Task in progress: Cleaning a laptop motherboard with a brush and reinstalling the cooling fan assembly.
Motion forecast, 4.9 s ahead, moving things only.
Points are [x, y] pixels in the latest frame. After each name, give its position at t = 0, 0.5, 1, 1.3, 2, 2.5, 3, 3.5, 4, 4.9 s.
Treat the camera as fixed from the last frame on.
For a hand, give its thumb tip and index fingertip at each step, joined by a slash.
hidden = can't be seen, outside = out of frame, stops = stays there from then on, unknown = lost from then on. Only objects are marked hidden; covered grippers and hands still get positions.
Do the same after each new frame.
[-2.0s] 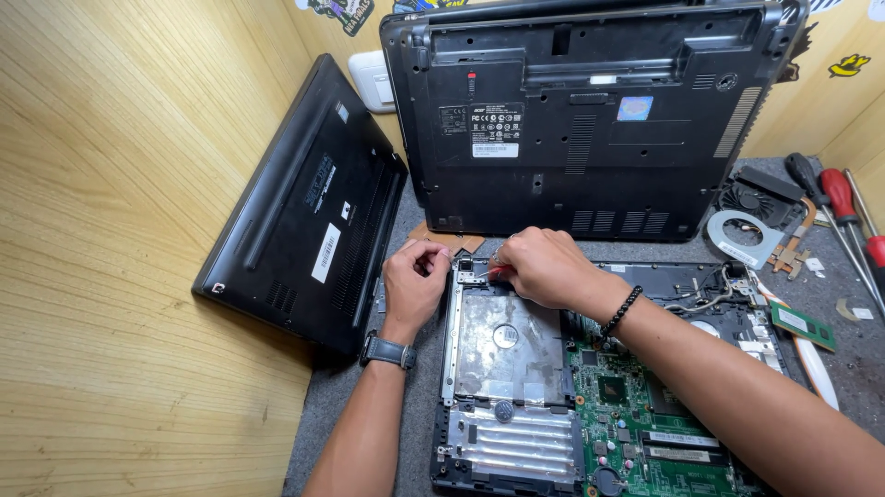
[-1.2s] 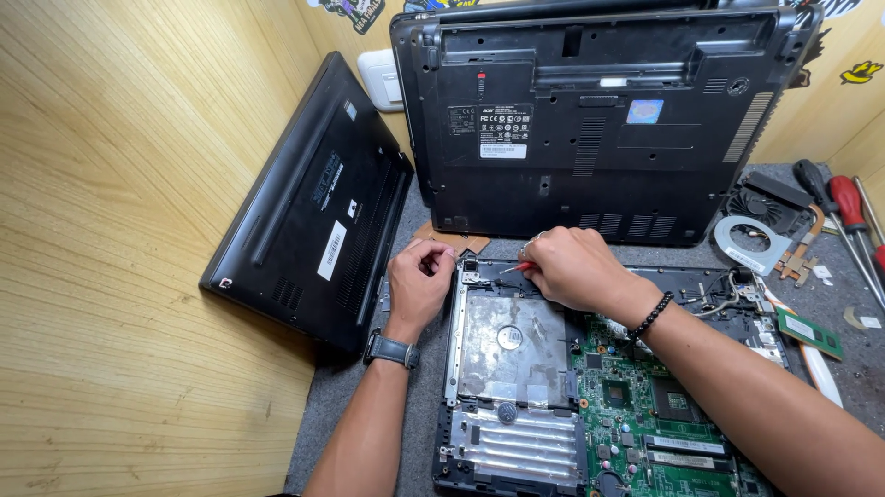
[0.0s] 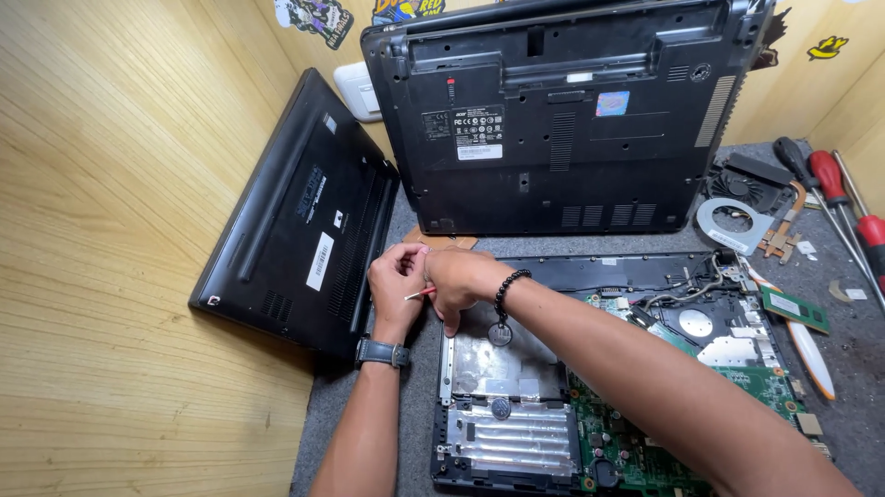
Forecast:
small red screwdriver: [426, 293] [432, 310] [831, 254] outside outside outside [851, 365] [453, 309] [447, 287] [467, 275]
orange and white toothbrush: [802, 338] [802, 338] [802, 338] [802, 338] [877, 303] [862, 291] [832, 288] stops
left hand: [423, 252]/[429, 249] [427, 256]/[432, 256] [452, 275]/[456, 261] [450, 271]/[456, 258] [442, 272]/[446, 260] [443, 272]/[447, 260] [444, 275]/[447, 262] [407, 260]/[411, 233] [405, 261]/[404, 229] [406, 260]/[417, 243]
right hand: [451, 330]/[438, 312] [447, 325]/[445, 316] [806, 272]/[781, 271] [872, 366]/[855, 355] outside outside [838, 370]/[861, 395] [455, 311]/[470, 312] [448, 306]/[457, 306] [458, 293]/[461, 295]

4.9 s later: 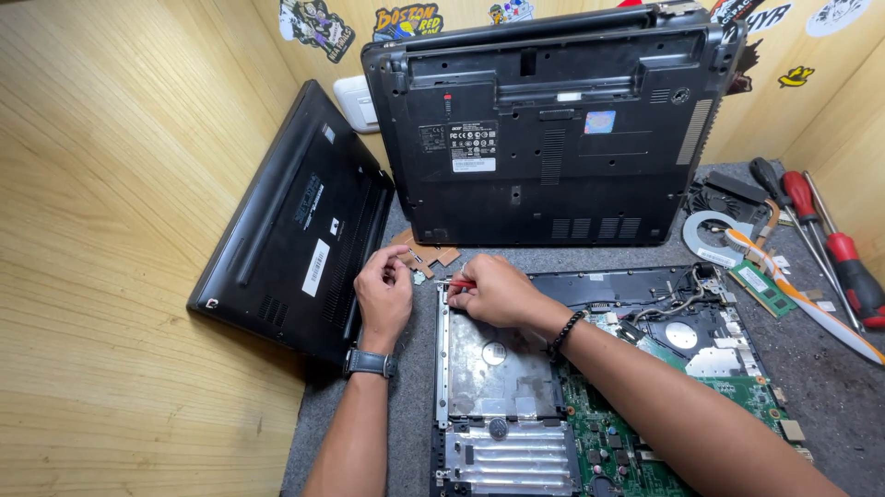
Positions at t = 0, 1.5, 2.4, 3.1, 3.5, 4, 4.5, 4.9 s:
small red screwdriver: [459, 283] [452, 272] [471, 262] [474, 262] [458, 276] [451, 274] [439, 283] [441, 286]
left hand: [399, 268]/[410, 251] [451, 302]/[439, 291] [450, 308]/[454, 307] [448, 315]/[439, 270] [448, 312]/[438, 269] [451, 306]/[447, 276] [462, 309]/[457, 306] [459, 300]/[458, 302]
right hand: [450, 301]/[453, 302] [446, 275]/[448, 271] [465, 258]/[468, 255] [466, 257]/[471, 252] [451, 272]/[456, 265] [441, 282]/[443, 279] [431, 285]/[431, 292] [442, 281]/[424, 281]

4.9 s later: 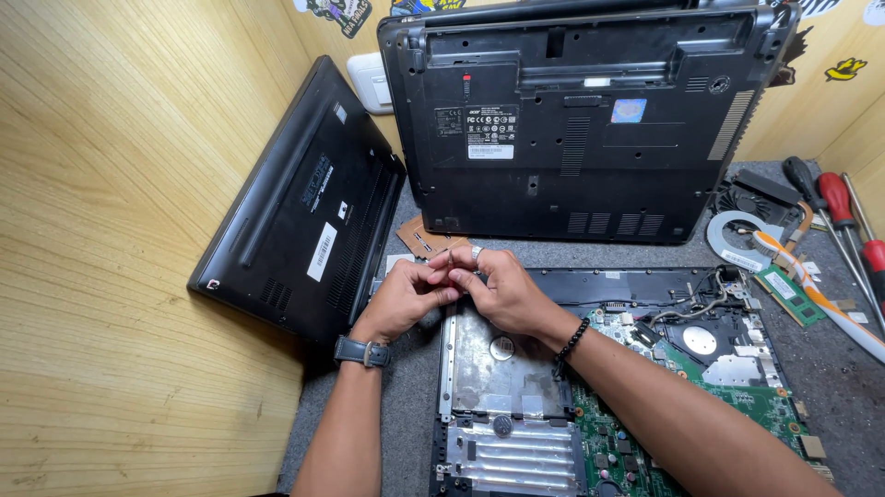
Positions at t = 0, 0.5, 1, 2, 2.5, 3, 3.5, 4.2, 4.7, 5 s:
small red screwdriver: [448, 277] [449, 274] [447, 280] [449, 321] [444, 319] [451, 314] [446, 327] [437, 363] [441, 367] [436, 375]
left hand: [465, 293]/[465, 295] [460, 286]/[467, 294] [465, 298]/[466, 292] [456, 342]/[439, 334] [462, 340]/[448, 335] [459, 327]/[445, 334] [449, 317]/[431, 325] [443, 378]/[432, 369] [443, 382]/[437, 370] [443, 381]/[437, 379]
right hand: [449, 273]/[431, 272] [441, 280]/[442, 285] [446, 277]/[438, 271] [434, 305]/[431, 311] [431, 317]/[442, 314] [427, 340]/[433, 319] [423, 332]/[440, 326] [426, 368]/[426, 368] [421, 381]/[438, 366] [414, 377]/[423, 376]

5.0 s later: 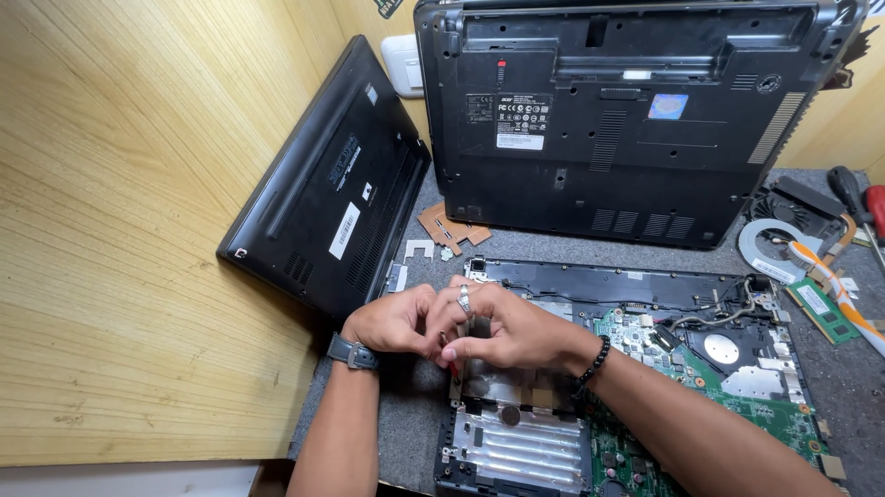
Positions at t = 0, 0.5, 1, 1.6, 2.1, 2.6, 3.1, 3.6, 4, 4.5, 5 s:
round coin cell battery: [510, 414] [510, 414] [510, 414] [510, 414] [510, 414] [539, 439] [571, 465] [606, 495] stops
left hand: [457, 367]/[451, 364] [460, 376]/[454, 373] [448, 388]/[450, 368] [457, 386]/[446, 376] [462, 263]/[455, 279] [476, 261]/[457, 283] [476, 260]/[458, 282] [472, 259]/[456, 282] [473, 258]/[455, 282] [478, 263]/[461, 282] [486, 285]/[487, 280]
right hand: [431, 359]/[439, 359] [433, 372]/[441, 366] [433, 376]/[456, 358] [429, 378]/[451, 371] [475, 290]/[451, 293] [509, 424]/[531, 423] [637, 488]/[607, 489] outside [589, 462]/[628, 466] [682, 357]/[653, 316] [696, 334]/[685, 313]

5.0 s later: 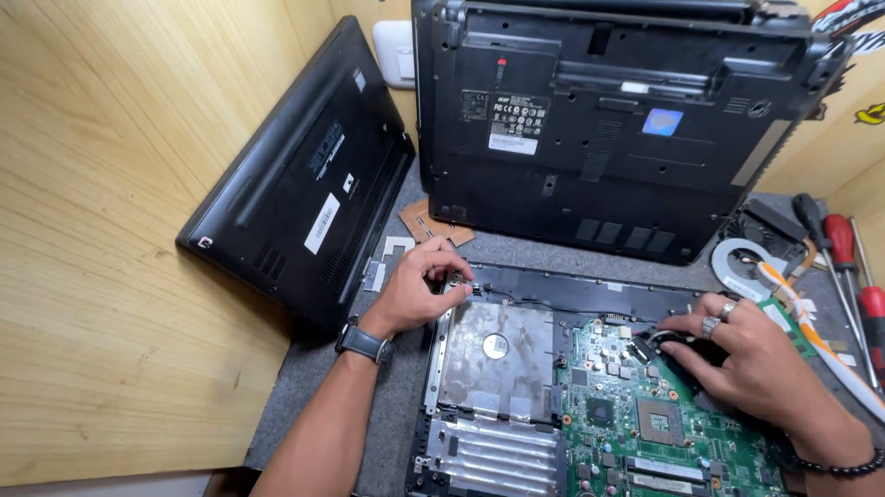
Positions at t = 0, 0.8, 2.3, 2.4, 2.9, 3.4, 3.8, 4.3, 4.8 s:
green RAM stick: [779, 319] [779, 319] [779, 319] [779, 319] [777, 320] [776, 321] [787, 304] outside outside
left hand: [469, 288]/[470, 284] [469, 279]/[473, 283] [462, 281]/[477, 263] stops
right hand: [669, 347]/[659, 326] [682, 335]/[703, 348] outside [882, 286]/outside [710, 310]/[703, 306] [764, 334]/[792, 335] [812, 305]/[799, 299] outside/[653, 489] outside/[660, 491]

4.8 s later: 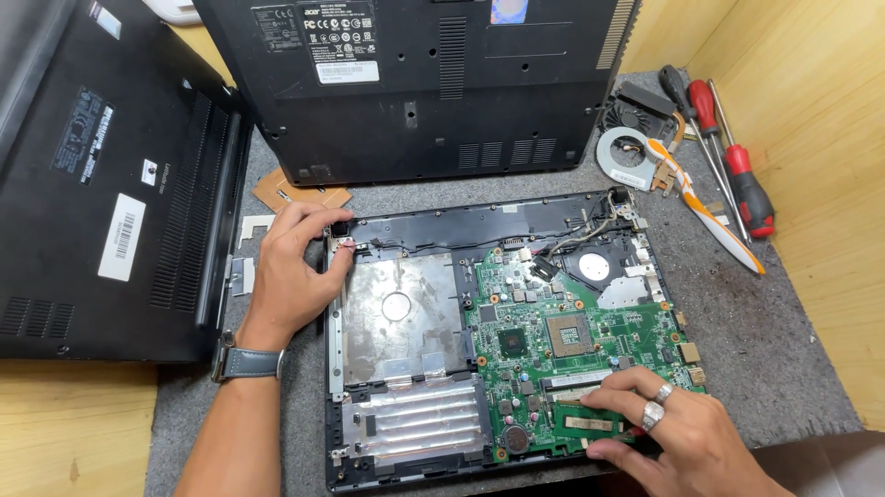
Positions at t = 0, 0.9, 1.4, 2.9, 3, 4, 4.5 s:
green RAM stick: [592, 422] [586, 427] [595, 414] [589, 403] stops
right hand: [587, 443]/[585, 401] [579, 439]/[577, 407] [645, 410]/[598, 393] [616, 428]/[599, 414] [614, 428]/[598, 413] [627, 441]/[601, 415] [614, 417]/[589, 411]

